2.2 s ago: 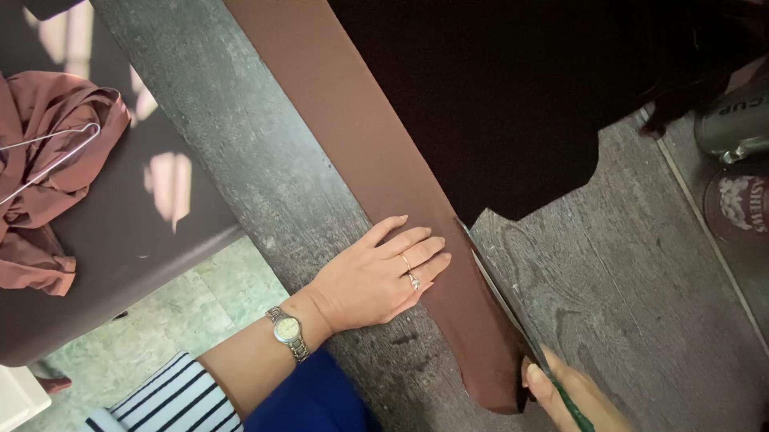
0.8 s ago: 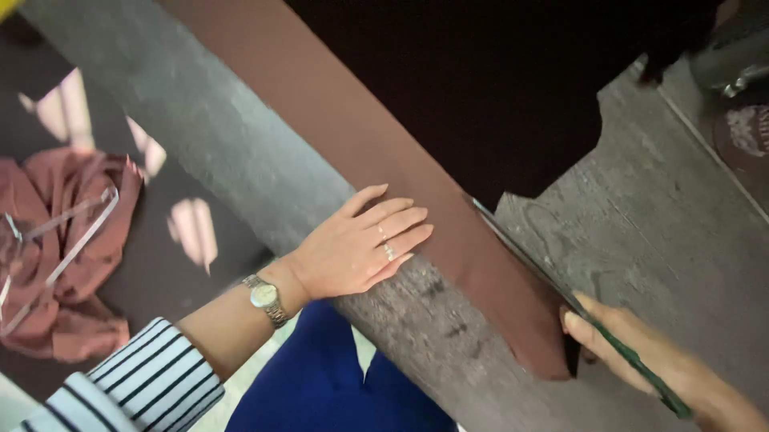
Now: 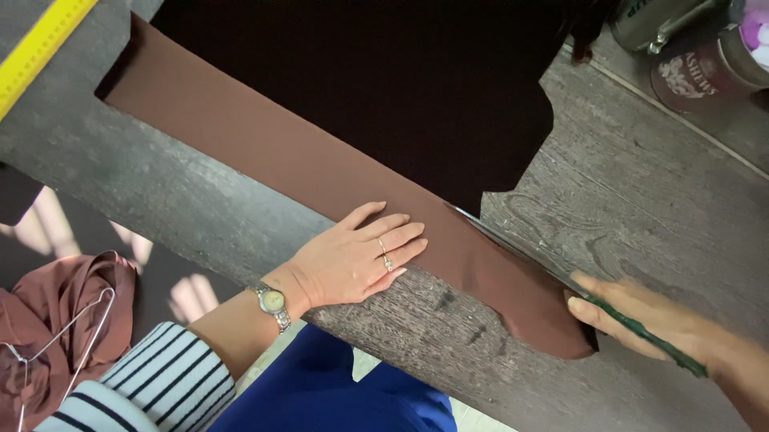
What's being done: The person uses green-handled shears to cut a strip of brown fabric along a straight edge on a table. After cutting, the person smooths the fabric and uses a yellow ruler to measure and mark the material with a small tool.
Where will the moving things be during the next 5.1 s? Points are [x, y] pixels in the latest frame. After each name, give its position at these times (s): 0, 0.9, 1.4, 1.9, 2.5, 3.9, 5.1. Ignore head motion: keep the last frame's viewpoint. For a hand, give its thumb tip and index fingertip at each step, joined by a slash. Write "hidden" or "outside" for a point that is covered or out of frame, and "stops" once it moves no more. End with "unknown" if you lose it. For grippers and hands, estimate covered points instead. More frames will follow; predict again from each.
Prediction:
green-handled shears: [571, 286] [555, 273] [543, 265] [530, 257] [515, 250] [469, 223] [452, 216]
large dark brown fabric piece: [361, 102] [358, 98] [352, 96] [353, 96] [354, 94] [351, 86] [341, 68]
left hand: [402, 271]/[424, 242] [401, 273]/[422, 243] [399, 275]/[421, 243] [398, 274]/[419, 243] [397, 274]/[419, 243] [395, 274]/[418, 241] [233, 152]/[246, 119]
right hand: [572, 300]/[575, 273] [546, 293]/[554, 279] [539, 283]/[545, 253] [520, 272]/[533, 245] [510, 265]/[519, 241] [453, 236]/[495, 254] [437, 232]/[457, 209]

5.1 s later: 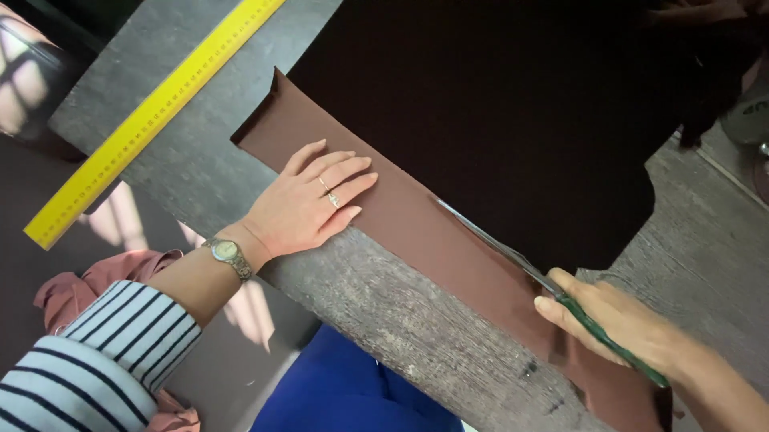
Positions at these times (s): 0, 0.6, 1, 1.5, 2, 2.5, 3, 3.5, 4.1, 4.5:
green-handled shears: [548, 286] [547, 289] [534, 279] [518, 267] [498, 252] [497, 250] [467, 228] [471, 229] [447, 212] [437, 207]
large dark brown fabric piece: [475, 144] [481, 144] [479, 138] [480, 137] [481, 133] [480, 134] [482, 134] [477, 126] [473, 125] [474, 119]
left hand: [358, 207]/[374, 177] [362, 212]/[375, 176] [359, 208]/[374, 173] [357, 208]/[370, 172] [354, 205]/[362, 172] [351, 204]/[359, 175] [351, 204]/[356, 178] [284, 139]/[289, 107] [268, 122]/[274, 91] [268, 122]/[271, 91]
right hand: [537, 303]/[548, 275] [533, 301]/[547, 287] [522, 300]/[546, 312] [509, 285]/[535, 308] [481, 269]/[513, 289] [482, 270]/[515, 290] [450, 239]/[487, 262] [456, 246]/[490, 266] [430, 225]/[464, 245] [419, 216]/[457, 244]

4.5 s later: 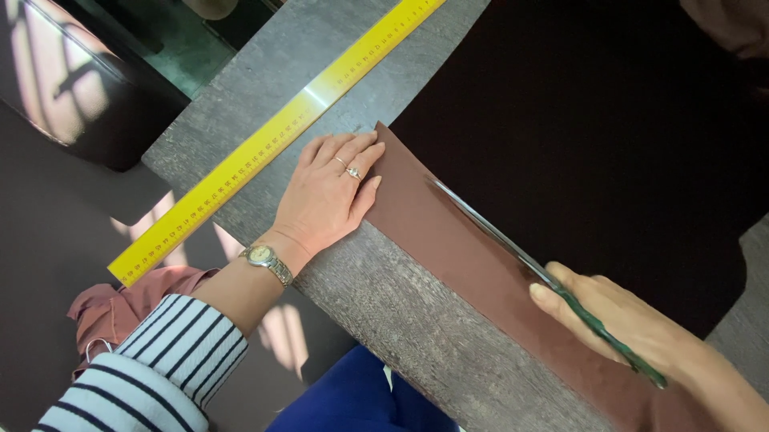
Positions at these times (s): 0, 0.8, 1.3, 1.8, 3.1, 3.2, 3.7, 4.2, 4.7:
green-handled shears: [547, 278] [522, 257] [506, 245] [504, 241] [661, 310] [719, 354] outside outside outside
large dark brown fabric piece: [571, 180] [570, 184] [571, 180] [567, 178] [562, 166] stops
thin brown fabric offcut: hidden hidden hidden hidden [498, 233] [498, 233] [528, 281] [531, 281] outside
left hand: [377, 177]/[382, 146] [376, 175]/[381, 148] [373, 173]/[374, 148] [373, 173]/[374, 146] [376, 176]/[377, 148] [385, 176]/[390, 154] [584, 322]/[581, 301] [582, 310]/[577, 307] outside
right hand: [527, 286]/[567, 319] [501, 266]/[543, 295] [482, 249]/[528, 281] [481, 250]/[521, 277] [642, 332]/[659, 341] [701, 377]/[717, 382] outside outside outside

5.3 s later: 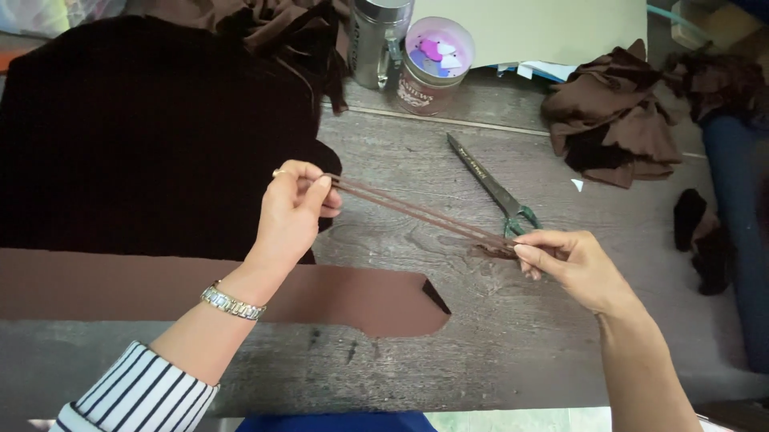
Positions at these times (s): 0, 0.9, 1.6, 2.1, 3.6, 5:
large dark brown fabric piece: [162, 162] [162, 162] [162, 162] [167, 173] [180, 205] [176, 217]
left hand: [325, 178]/[325, 179] [332, 230]/[334, 235] [238, 246]/[245, 244] [22, 256]/[36, 250] outside [71, 333]/[28, 291]
right hand: [520, 251]/[511, 249] outside [510, 189]/[511, 199] [413, 279]/[414, 277] [434, 364]/[417, 358] [279, 335]/[268, 291]

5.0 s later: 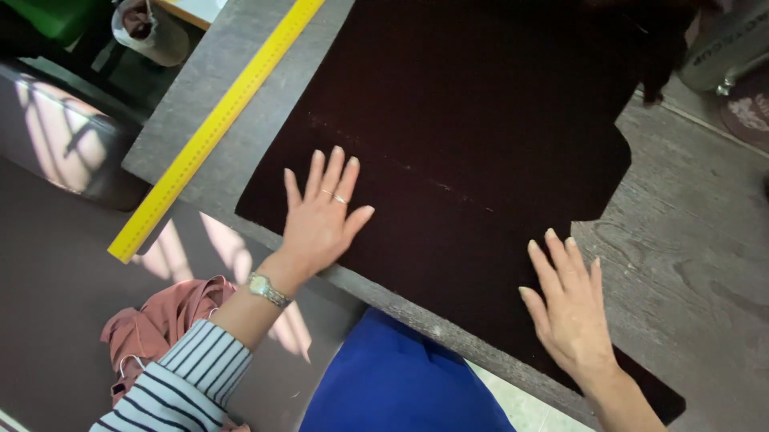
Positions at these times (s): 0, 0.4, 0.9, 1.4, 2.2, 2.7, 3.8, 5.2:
large dark brown fabric piece: [457, 144] [444, 139] [446, 136] [446, 139] [443, 154] [444, 158] [436, 160] [435, 159]
left hand: [370, 209]/[354, 161] [271, 175]/[243, 153] [272, 178]/[255, 179] [245, 181]/[225, 167] [378, 318]/[402, 279] [379, 316]/[397, 278] [374, 319]/[405, 270] [357, 214]/[357, 161]
right hand: [528, 291]/[535, 247] [596, 306]/[605, 293] [590, 334]/[601, 341] [604, 346]/[620, 334] [506, 391]/[518, 327] [516, 395]/[531, 339] [501, 388]/[516, 329] [673, 422]/[687, 407]

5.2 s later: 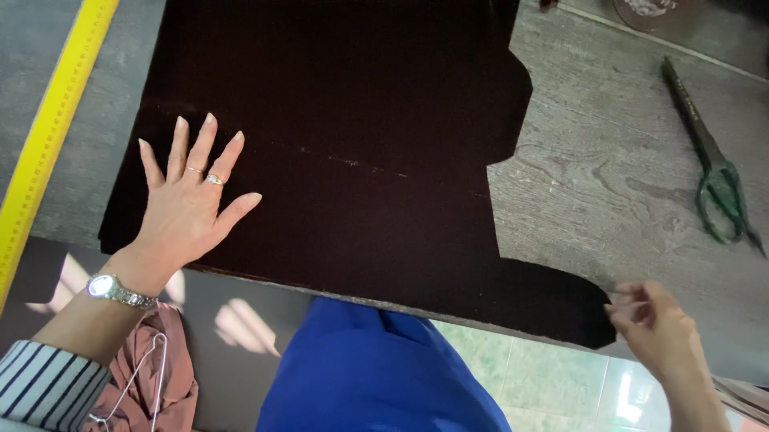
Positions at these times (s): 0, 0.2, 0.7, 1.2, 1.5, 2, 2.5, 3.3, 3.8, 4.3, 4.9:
large dark brown fabric piece: [330, 114] [335, 109] [333, 102] [333, 105] [330, 111] [345, 110] [345, 110] [350, 86] [337, 94] stops
orange curved ruler: hidden hidden hidden hidden hidden hidden outside outside outside [40, 21] [4, 1]
left hand: [257, 199]/[239, 136] [294, 203]/[276, 141] [320, 206]/[300, 148] [269, 171]/[238, 113] [309, 181]/[285, 122] [297, 179]/[271, 122] [264, 53]/[236, 1] outside outside outside outside
right hand: [611, 313]/[621, 296] [579, 283]/[590, 255] [444, 234]/[444, 191] [526, 132]/[544, 107] [513, 98]/[532, 86] [537, 70]/[556, 80] outside outside outside outside outside

